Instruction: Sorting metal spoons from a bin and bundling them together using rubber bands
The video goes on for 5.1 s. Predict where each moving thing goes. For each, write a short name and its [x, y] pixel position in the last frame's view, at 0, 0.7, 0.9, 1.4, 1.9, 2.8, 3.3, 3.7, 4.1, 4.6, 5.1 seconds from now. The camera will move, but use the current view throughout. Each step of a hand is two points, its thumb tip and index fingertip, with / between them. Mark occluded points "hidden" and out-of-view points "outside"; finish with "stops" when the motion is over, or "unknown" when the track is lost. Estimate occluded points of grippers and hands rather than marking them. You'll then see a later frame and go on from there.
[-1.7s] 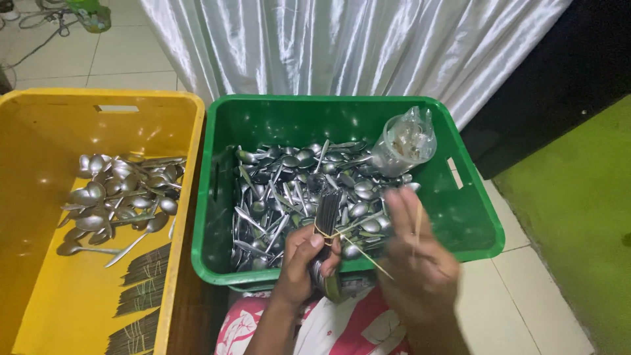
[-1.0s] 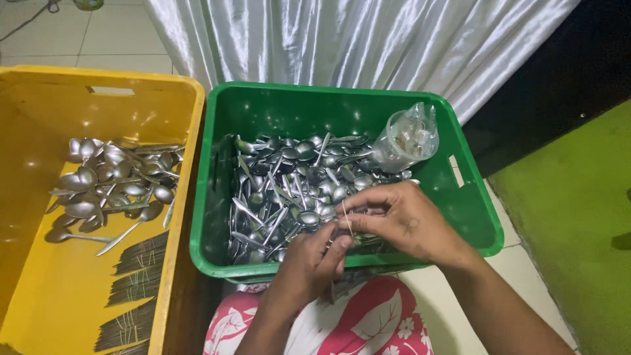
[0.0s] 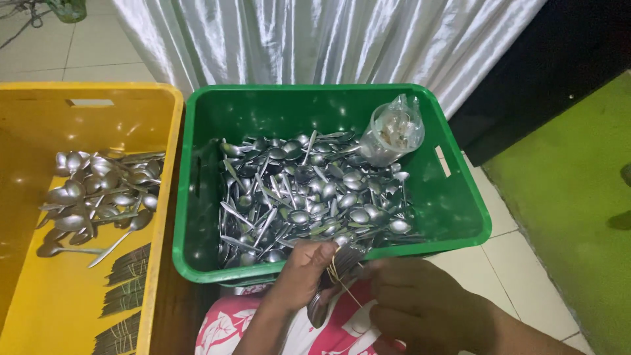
banded bundle of metal spoons: [335, 273] [337, 233] [341, 234] [346, 238] [344, 248] [337, 249] [322, 262] [319, 257] [314, 253] [298, 251] [295, 254]
yellow rubber band: [342, 281] [361, 228] [364, 232] [368, 229] [362, 237] [351, 244] [340, 241] [331, 245] [315, 252] [296, 249] [295, 251]
left hand: [326, 247]/[345, 274] [336, 239]/[331, 256] [338, 245]/[333, 261] [342, 243]/[337, 263] [347, 255]/[348, 261] [319, 266]/[316, 249] [317, 274]/[311, 266] [304, 282]/[295, 274] [291, 281]/[285, 272] [276, 279]/[271, 271] [274, 283]/[269, 273]
right hand: [371, 332]/[378, 325] [370, 230]/[368, 206] [379, 231]/[372, 203] [365, 232]/[361, 211] [360, 245]/[355, 228] [381, 233]/[374, 225] [320, 261]/[303, 251] [329, 256]/[305, 243] [318, 261]/[296, 243] [298, 268]/[281, 247] [299, 274]/[297, 280]

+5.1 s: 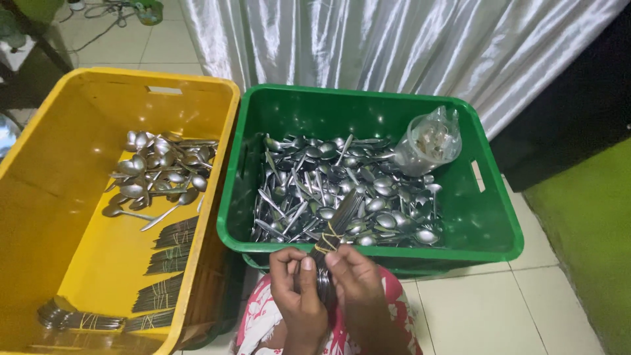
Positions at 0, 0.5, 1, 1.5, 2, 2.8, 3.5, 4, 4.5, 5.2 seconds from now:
banded bundle of metal spoons: [329, 242] [277, 238] [216, 215] [93, 243] [97, 250] [111, 281] [95, 303] [95, 297] [95, 297] hidden
yellow rubber band: [329, 239] [277, 232] [217, 217] [92, 243] hidden hidden hidden [95, 297] [95, 297] hidden
left hand: [307, 265]/[304, 256] [305, 271]/[275, 248] [233, 255]/[238, 237] [74, 247]/[81, 247] [105, 248]/[93, 244] [110, 267]/[106, 253] [104, 283]/[86, 284] [95, 215]/[98, 209] [313, 162]/[307, 156] [306, 183]/[306, 187]
right hand: [331, 260]/[329, 266] [334, 264]/[297, 253] [253, 254]/[244, 239] [427, 223]/[416, 206] [418, 234]/[409, 237] [401, 256]/[393, 247] [406, 257]/[397, 245] [344, 239]/[349, 234] [376, 188]/[379, 190] [378, 177]/[374, 173]

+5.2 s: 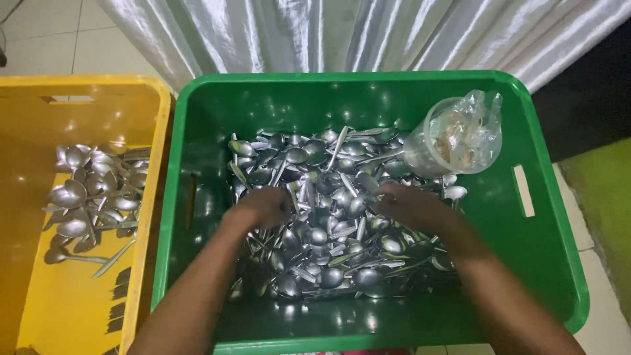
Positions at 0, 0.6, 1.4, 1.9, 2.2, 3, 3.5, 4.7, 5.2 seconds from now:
bunch of metal spoons: hidden [357, 175] [410, 170] [407, 162] [412, 160] [399, 188] [453, 153] [444, 163] [438, 181]
left hand: [283, 216]/[285, 217] [323, 191]/[325, 196] [275, 164]/[285, 149] [363, 219]/[369, 194] [351, 216]/[331, 226] [343, 149]/[338, 143] [362, 221]/[367, 214] [385, 212]/[393, 221] [365, 237]/[350, 241]
right hand: [380, 207]/[374, 194] [381, 170]/[368, 162] [407, 166]/[410, 153] [416, 137]/[408, 139] [419, 140]/[420, 147] [410, 136]/[392, 152] [467, 147]/[468, 127] [460, 135]/[461, 124] [448, 141]/[444, 130]

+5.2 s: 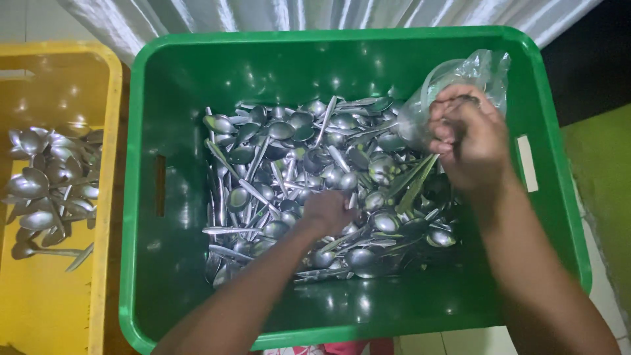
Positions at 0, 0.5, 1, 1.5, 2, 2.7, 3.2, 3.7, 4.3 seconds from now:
bunch of metal spoons: [436, 153] [418, 145] [440, 118] [441, 136] [440, 153] [425, 144] [407, 148] [418, 142] [431, 135]
left hand: [355, 214]/[339, 219] [296, 116]/[303, 125] [367, 165]/[376, 170] [351, 202]/[353, 179] [318, 141]/[305, 151] [344, 201]/[331, 172] [331, 143]/[328, 146] [310, 156]/[297, 145] [275, 114]/[269, 120]
right hand: [449, 106]/[445, 92] [407, 115]/[402, 101] [460, 77]/[458, 79] [446, 94]/[450, 72] [419, 113]/[409, 102] [420, 125]/[409, 94] [374, 150]/[377, 124] [414, 104]/[416, 107] [422, 98]/[413, 82]

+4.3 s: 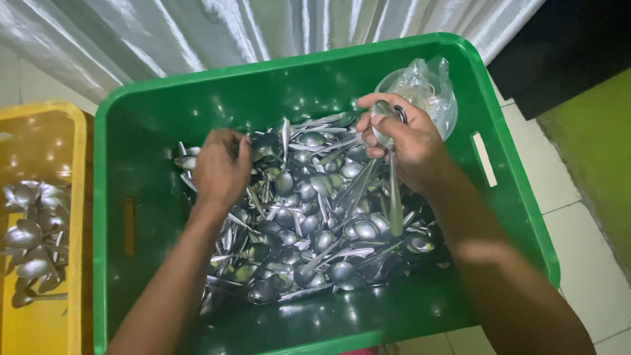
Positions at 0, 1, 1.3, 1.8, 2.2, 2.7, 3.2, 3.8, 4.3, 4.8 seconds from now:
bunch of metal spoons: [386, 148] [386, 155] [385, 158] [391, 160] [371, 162] [375, 162] [385, 162] [362, 165] [419, 135] [404, 144]
left hand: [245, 143]/[242, 148] [294, 196]/[274, 193] [273, 176]/[271, 164] [278, 168]/[279, 166] [319, 181]/[321, 173] [303, 230]/[303, 228] [309, 194]/[306, 197] [330, 181]/[347, 169] [348, 242]/[337, 220] [317, 207]/[303, 212]
right hand: [371, 115]/[363, 100] [391, 117]/[385, 99] [380, 119]/[368, 103] [359, 130]/[362, 120] [343, 161]/[340, 150] [350, 164]/[343, 151] [355, 161]/[354, 152] [351, 139]/[349, 124] [455, 78]/[443, 71] [411, 94]/[414, 78]

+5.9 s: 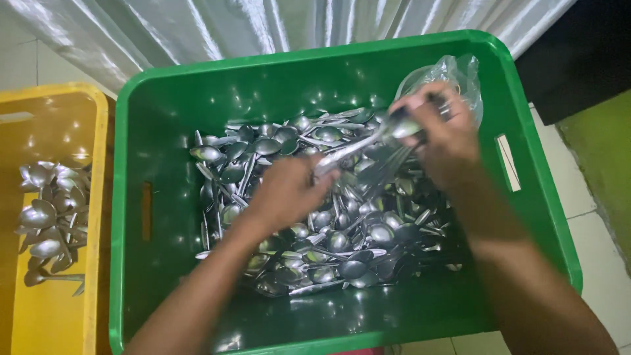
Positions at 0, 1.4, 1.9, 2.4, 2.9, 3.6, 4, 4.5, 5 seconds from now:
bunch of metal spoons: [409, 140] [436, 137] [406, 151] [380, 165] [411, 146] [442, 129] [428, 143] [355, 164] [390, 153]
left hand: [332, 181]/[323, 186] [354, 228]/[360, 215] [319, 165]/[315, 163] [327, 158]/[319, 160] [349, 183]/[358, 174] [348, 181]/[350, 189] [310, 167]/[313, 178] [340, 139]/[345, 166] [341, 239]/[343, 210]
right hand: [406, 95]/[408, 98] [462, 70]/[459, 63] [384, 118]/[381, 113] [351, 162]/[354, 151] [401, 109]/[403, 95] [471, 79]/[459, 63] [408, 101]/[412, 88] [355, 179]/[331, 134] [383, 134]/[364, 109]

